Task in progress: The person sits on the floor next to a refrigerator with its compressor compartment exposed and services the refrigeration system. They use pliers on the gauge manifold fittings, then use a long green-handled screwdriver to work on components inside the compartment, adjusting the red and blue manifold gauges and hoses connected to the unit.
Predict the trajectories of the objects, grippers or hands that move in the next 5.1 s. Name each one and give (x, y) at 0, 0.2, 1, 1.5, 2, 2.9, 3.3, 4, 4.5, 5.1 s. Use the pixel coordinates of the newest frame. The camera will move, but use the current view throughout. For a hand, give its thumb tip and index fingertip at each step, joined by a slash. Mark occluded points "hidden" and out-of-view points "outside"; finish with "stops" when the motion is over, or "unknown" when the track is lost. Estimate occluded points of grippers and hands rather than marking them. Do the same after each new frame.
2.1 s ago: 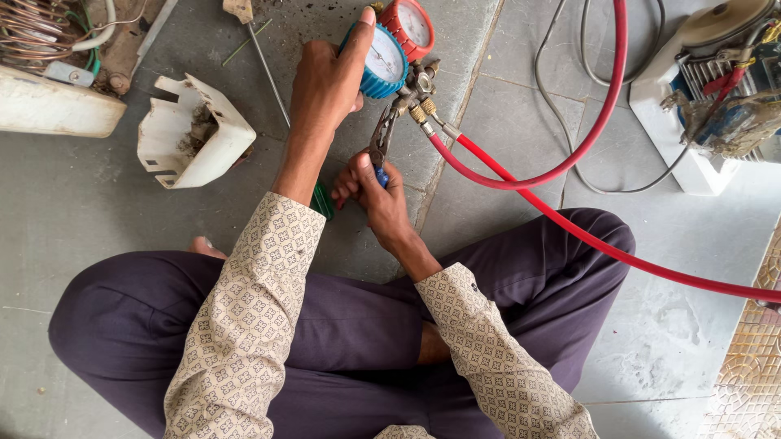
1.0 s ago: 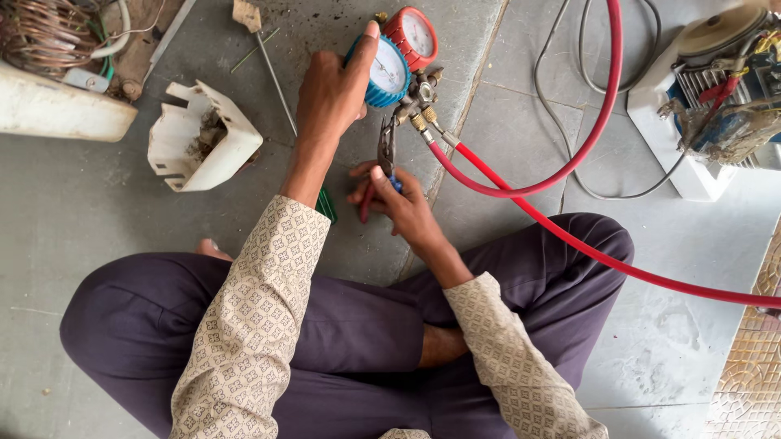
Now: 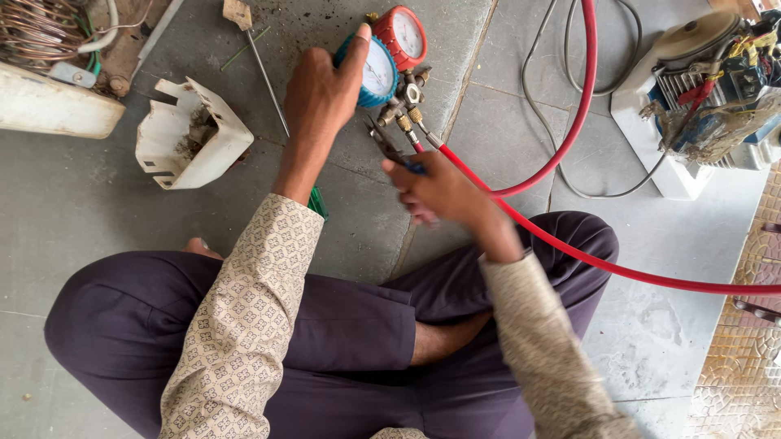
red and blue handled pliers: (405, 162) (410, 148) (389, 172) (404, 170) (412, 153) (409, 188) (397, 191) (398, 190) (414, 177) (408, 178)
left hand: (366, 34)/(340, 74) (367, 35)/(337, 74) (371, 29)/(355, 101) (370, 35)/(345, 77) (369, 39)/(343, 77) (377, 40)/(353, 76) (379, 44)/(351, 73) (392, 51)/(369, 84) (391, 50)/(368, 85) (385, 52)/(355, 74)
right hand: (384, 167)/(411, 194) (392, 159)/(424, 184) (377, 163)/(373, 190) (384, 164)/(399, 198) (389, 158)/(422, 189) (389, 180)/(401, 153) (378, 187)/(389, 175) (371, 184)/(369, 170) (376, 183)/(398, 183) (382, 176)/(392, 181)

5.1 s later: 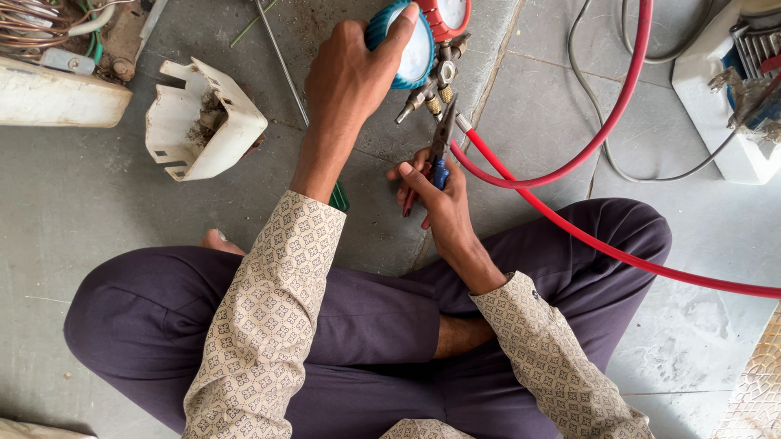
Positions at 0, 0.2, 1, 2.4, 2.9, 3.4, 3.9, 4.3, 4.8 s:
red and blue gauge manifold with hoses: (427, 52) (428, 51) (435, 39) (442, 37) (508, 47) (433, 54) (428, 46) (430, 41) (440, 52)
red and blue handled pliers: (436, 166) (422, 172) (408, 169) (412, 165) (398, 176) (416, 226) (410, 170) (415, 189) (418, 186)
left hand: (411, 21)/(377, 47) (410, 18)/(370, 50) (417, 7)/(396, 28) (421, 20)/(412, 24) (542, 81)/(497, 40) (429, 65)/(418, 55) (394, 43)/(417, 36) (396, 36)/(415, 31) (421, 49)/(416, 48)
right hand: (407, 164)/(417, 170) (399, 169)/(401, 180) (399, 165)/(390, 182) (407, 159)/(381, 168) (388, 179)/(370, 184) (406, 190)/(390, 176) (402, 167)/(380, 178) (407, 180)/(383, 183) (413, 181)/(386, 175)

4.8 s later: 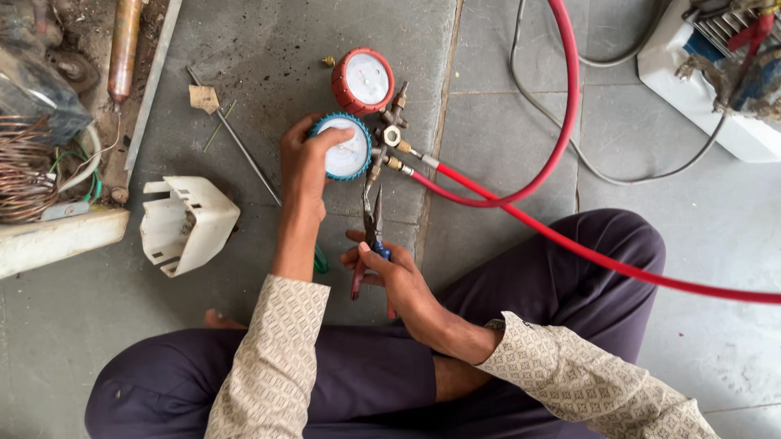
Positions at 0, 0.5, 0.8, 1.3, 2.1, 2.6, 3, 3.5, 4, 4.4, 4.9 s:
red and blue handled pliers: (375, 244) (374, 257) (368, 254) (375, 244) (405, 207) (401, 207) (384, 217) (402, 207) (396, 195) (399, 203) (400, 209)
left hand: (344, 128)/(344, 125) (346, 120)/(345, 130) (347, 120)/(345, 129) (344, 119)/(343, 130) (343, 114)/(342, 119) (333, 107)/(327, 111) (323, 102)/(333, 113) (333, 107)/(331, 112) (332, 107)/(330, 111) (323, 104)/(329, 113) (330, 102)/(331, 111)
right hand: (363, 243)/(346, 238) (359, 254)/(341, 248) (354, 257)/(344, 243) (358, 252)/(349, 243) (387, 231)/(397, 235) (374, 221)/(408, 236) (369, 224)/(370, 245) (374, 226)/(398, 243) (369, 218)/(415, 231) (370, 222)/(405, 232) (380, 229)/(401, 245)

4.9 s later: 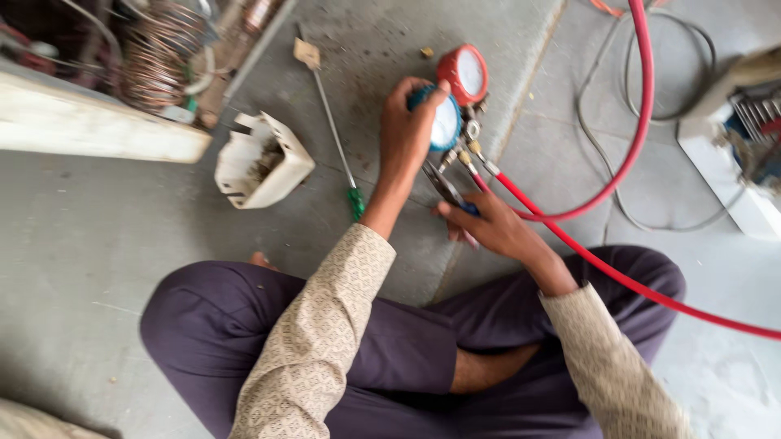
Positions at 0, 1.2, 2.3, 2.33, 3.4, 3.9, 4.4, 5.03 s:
red and blue handled pliers: (458, 200) (446, 214) hidden hidden (459, 221) stops
long green-handled screwdriver: (337, 143) (375, 192) (380, 142) (381, 138) (360, 150) (378, 99) (374, 93) (370, 90)
white plastic cover: (262, 162) (262, 162) (262, 180) (261, 183) (259, 199) stops
left hand: (444, 83)/(433, 92) (402, 218)/(396, 228) (311, 203)/(301, 154) (315, 196)/(306, 147) (334, 92)/(349, 93) (339, 85)/(324, 61) outside outside
right hand: (444, 210)/(454, 232) (448, 250)/(463, 213) (445, 193)/(434, 191) (445, 187)/(432, 186) (411, 189)/(390, 210) (412, 151)/(389, 158) (417, 143)/(390, 149) (417, 128)/(374, 145)

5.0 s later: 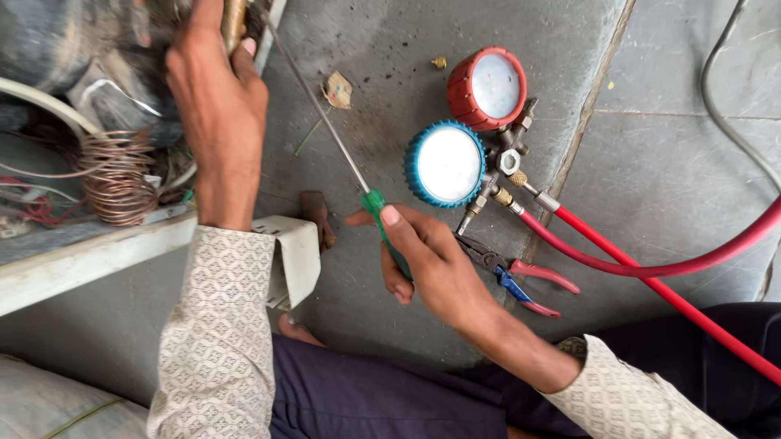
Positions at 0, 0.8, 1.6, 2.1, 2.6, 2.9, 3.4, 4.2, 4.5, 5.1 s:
long green-handled screwdriver: (344, 151) (344, 164) (345, 197) (353, 248) (332, 285) (342, 264) (349, 262) (303, 332) (296, 348) (286, 362)
left hand: (240, 42)/outside (228, 24)/outside (311, 8)/outside (271, 211)/(275, 184) (261, 207)/(292, 194) (241, 195)/(299, 183) (259, 185)/(311, 187) (167, 253)/(232, 259) (170, 251)/(231, 262) (146, 276)/(176, 242)
right hand: (390, 208)/(352, 222) (391, 230)/(359, 233) (390, 253)/(362, 256) (382, 332)/(397, 317) (397, 321)/(383, 350) (394, 317)/(401, 315) (403, 296)/(386, 314) (380, 378)/(374, 370) (331, 408)/(343, 386) (343, 410)/(343, 399)

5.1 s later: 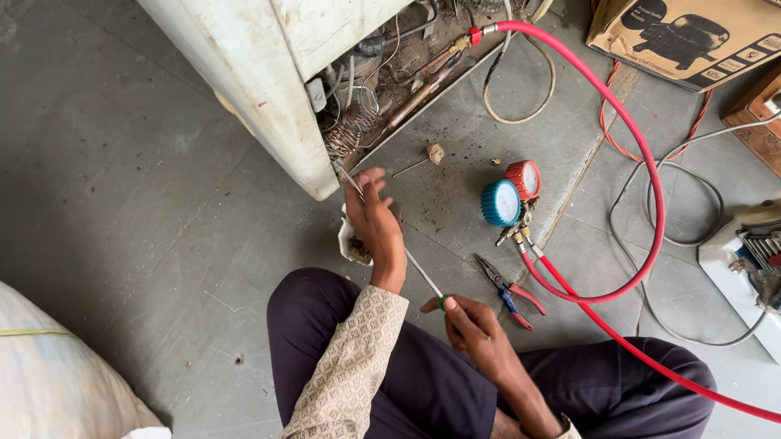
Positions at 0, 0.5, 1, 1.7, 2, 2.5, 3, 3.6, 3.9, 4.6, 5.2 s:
long green-handled screwdriver: (415, 263) (412, 258) (413, 261) (417, 255) (420, 252) (425, 250) (425, 252) (419, 255) stops
left hand: (363, 180)/(376, 173) (379, 179)/(362, 171) (379, 180)/(367, 173) (384, 177)/(367, 171) (389, 178)/(370, 172) (380, 183)/(366, 169) (383, 184)/(375, 175) (356, 188)/(370, 173) stops
right hand: (449, 298)/(426, 311) (445, 288)/(424, 302) (444, 289)/(425, 301) (450, 284)/(434, 304) (444, 291)/(452, 278) (491, 272)/(445, 270) (454, 299)/(454, 271) (466, 288)/(440, 282) (456, 297)/(463, 286) (455, 298)/(461, 279) (459, 286)/(438, 303)

